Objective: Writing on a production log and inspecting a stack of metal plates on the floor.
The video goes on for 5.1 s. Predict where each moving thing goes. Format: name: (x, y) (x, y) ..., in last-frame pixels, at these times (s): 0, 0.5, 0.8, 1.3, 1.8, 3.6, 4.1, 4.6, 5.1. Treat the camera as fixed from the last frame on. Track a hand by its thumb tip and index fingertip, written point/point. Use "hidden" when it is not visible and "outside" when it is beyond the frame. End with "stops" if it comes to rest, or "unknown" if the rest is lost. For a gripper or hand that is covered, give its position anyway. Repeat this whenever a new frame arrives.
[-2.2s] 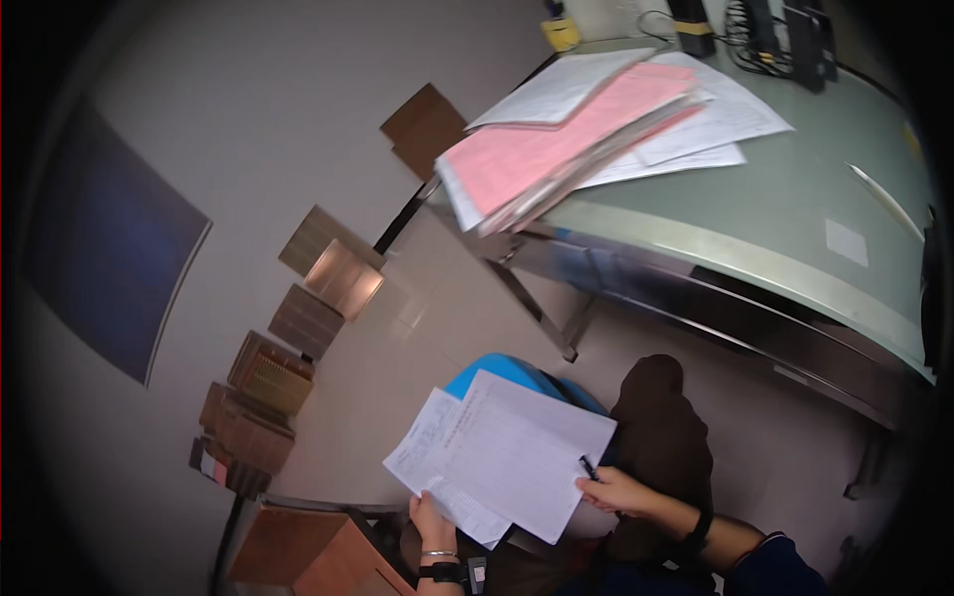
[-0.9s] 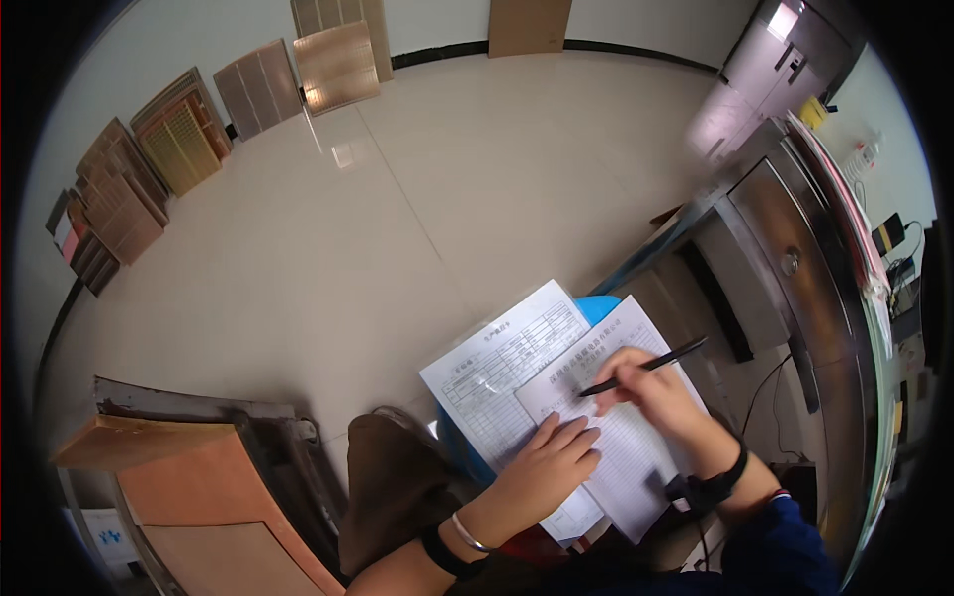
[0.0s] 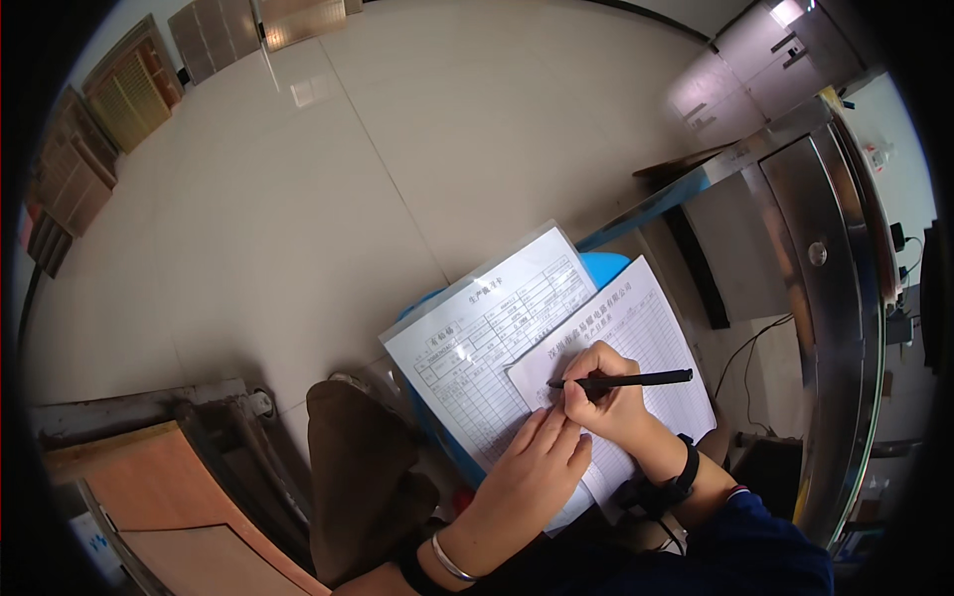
black pen: (623, 380) (623, 378) (624, 379) (624, 378) hidden (627, 376) (628, 375) (708, 314) (687, 301)

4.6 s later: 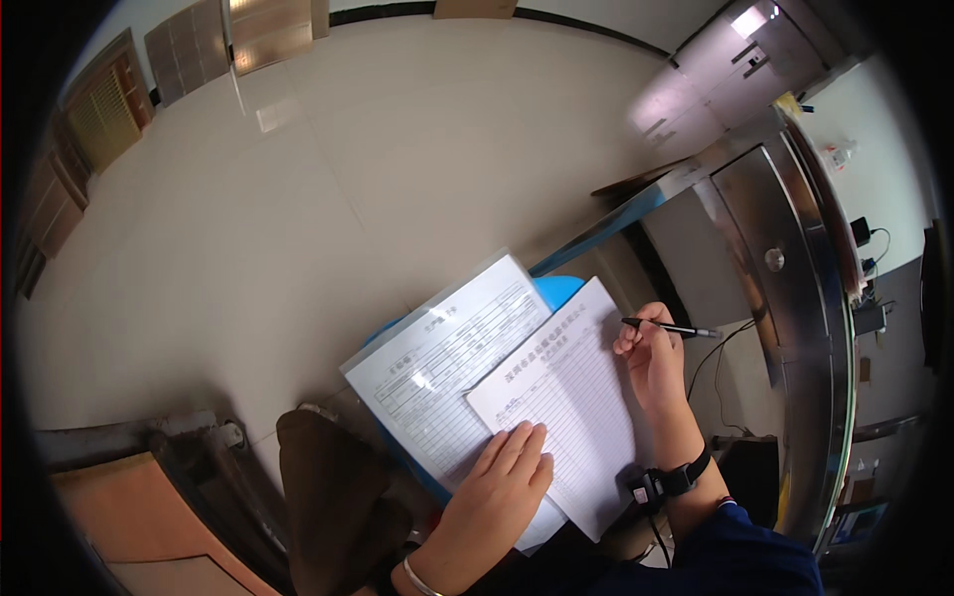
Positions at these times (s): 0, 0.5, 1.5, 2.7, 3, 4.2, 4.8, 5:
black pen: (668, 328) (646, 317) (641, 314) (634, 314) (634, 315) (640, 314) (648, 316) (611, 379)
right hand: (641, 320)/(640, 318) (605, 317)/(612, 317) (603, 315)/(609, 319) (594, 316)/(603, 321) (593, 316)/(603, 321) (601, 314)/(610, 319) (609, 318)/(616, 319) (571, 388)/(571, 383)

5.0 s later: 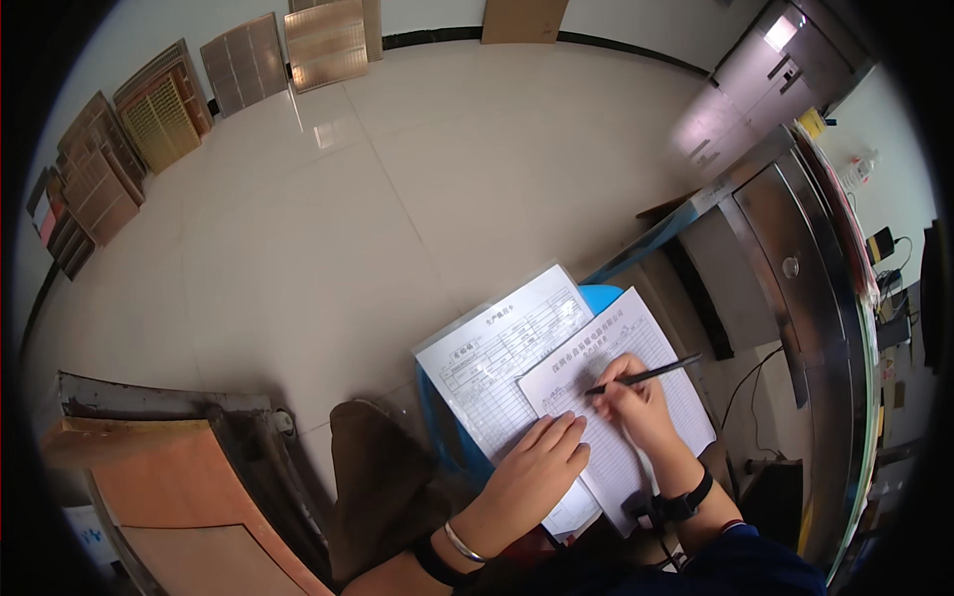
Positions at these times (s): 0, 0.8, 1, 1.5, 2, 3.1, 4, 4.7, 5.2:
black pen: (642, 375) (625, 395) (620, 396) (621, 393) (621, 394) (643, 374) (637, 383) stops
right hand: (606, 383)/(607, 379) (571, 402)/(583, 399) (567, 403)/(580, 399) (569, 401)/(584, 397) (570, 400)/(584, 396) (595, 381)/(605, 377) (586, 388)/(599, 386) stops

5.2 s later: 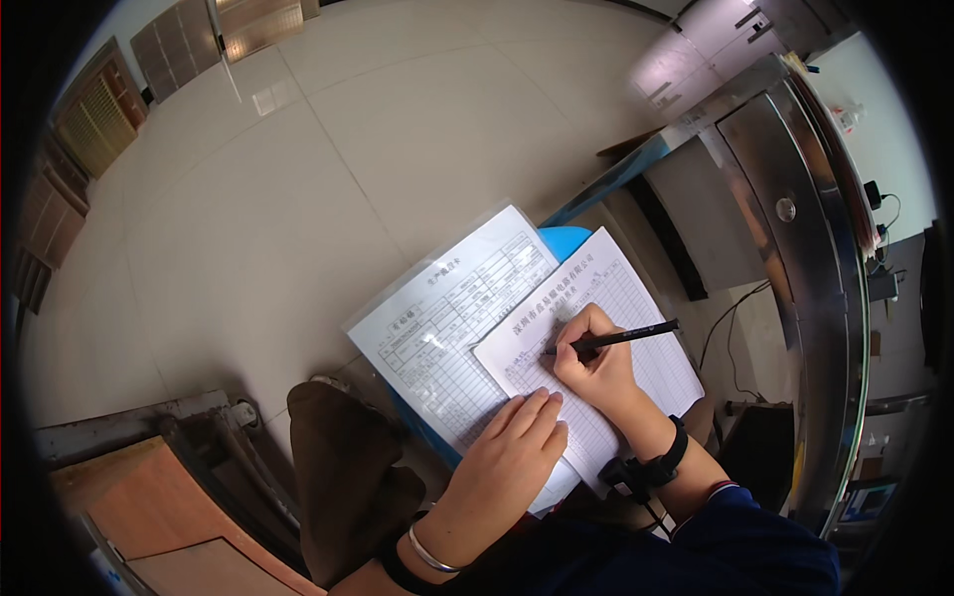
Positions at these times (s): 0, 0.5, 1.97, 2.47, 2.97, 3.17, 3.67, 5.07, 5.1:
black pen: (613, 338) (613, 338) (619, 333) (616, 332) (618, 330) (620, 330) (647, 303) (640, 349) (642, 350)
white production log pad: (590, 352) (590, 352) (590, 352) (590, 352) (590, 352) (590, 352) (590, 352) (576, 388) (578, 389)
left hand: (550, 452)/(559, 424) (549, 453)/(559, 425) (551, 451)/(559, 425) (551, 452)/(559, 426) (551, 452)/(559, 425) (550, 453)/(559, 425) (552, 452)/(561, 424) (559, 482)/(577, 430) (561, 483)/(578, 431)
right hand: (557, 350)/(571, 347) (555, 349)/(571, 346) (558, 343)/(573, 340) (558, 344)/(574, 341) (560, 341)/(575, 339) (561, 340)/(575, 338) (606, 299)/(610, 299) (640, 308)/(641, 293) (640, 307)/(642, 290)

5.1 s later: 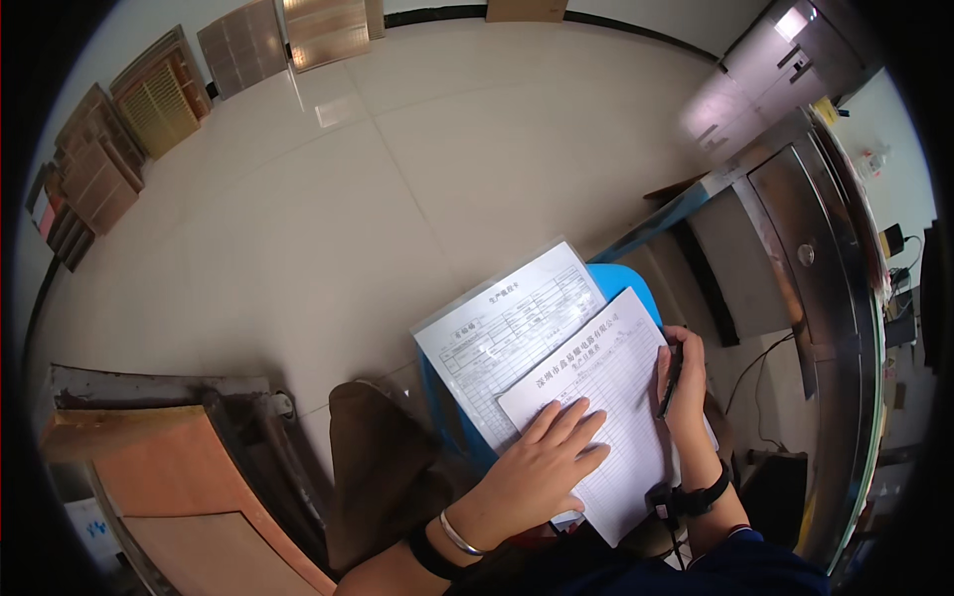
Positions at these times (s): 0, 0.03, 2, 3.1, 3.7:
black pen: (669, 381) (671, 382) (669, 357) (690, 381) (675, 363)
white production log pad: (608, 411) (610, 411) (604, 406) (579, 426) (567, 421)
left hand: (582, 496)/(605, 447) (584, 497)/(605, 449) (582, 485)/(599, 450) (591, 462)/(603, 438) (603, 452)/(616, 428)
right hand: (673, 343)/(675, 330) (673, 342)/(677, 327) (616, 354)/(636, 360) (661, 357)/(654, 351) (621, 361)/(634, 362)

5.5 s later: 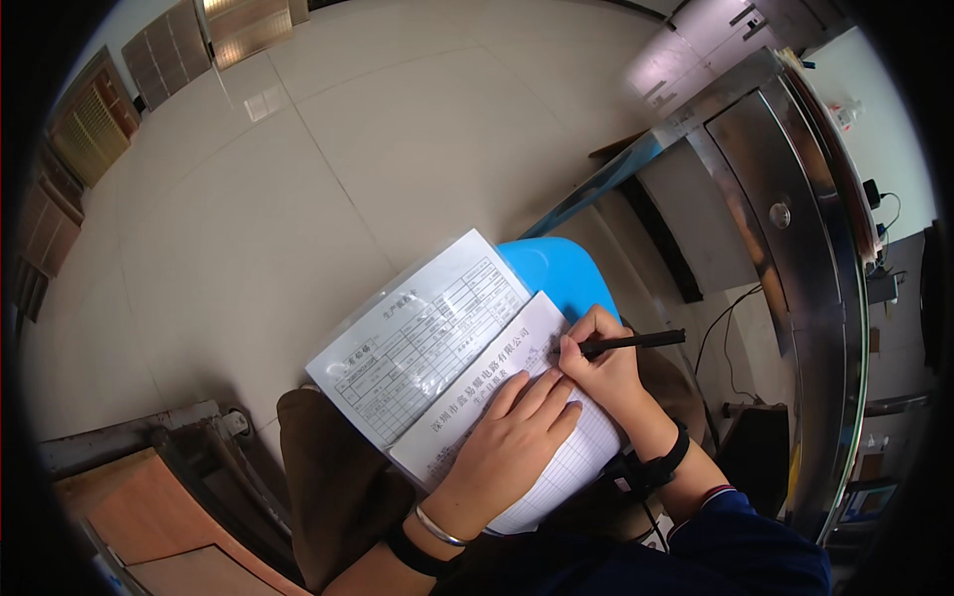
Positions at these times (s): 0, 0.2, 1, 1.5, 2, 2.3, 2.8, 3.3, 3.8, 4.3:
black pen: (620, 343) (621, 343) (670, 407) (636, 409) (725, 423) (684, 433) (631, 438) (634, 442) (698, 431) (580, 396)
white production log pad: (514, 413) (514, 413) (514, 413) (521, 390) hidden hidden hidden hidden hidden (625, 398)
printed form in clear plastic sleeve: (425, 355) (425, 355) (432, 362) (336, 362) (494, 498) (553, 409) (523, 390) (520, 392) (526, 389) (520, 373)
left hand: (559, 431)/(572, 409) (558, 431)/(571, 407) (328, 360)/(299, 325) (214, 397)/(209, 384) (235, 544)/(213, 497) (424, 409)/(344, 363) (558, 466)/(539, 420) (579, 471)/(552, 417) (580, 468)/(558, 418) (558, 495)/(560, 448)
right hand: (557, 343)/(578, 346) (557, 342)/(578, 346) (644, 375)/(644, 359) (617, 383)/(630, 377) (703, 389)/(662, 384) (655, 408)/(645, 394) (638, 392)/(643, 385) (640, 394)/(645, 387) (668, 389)/(659, 389) (527, 404)/(515, 377)

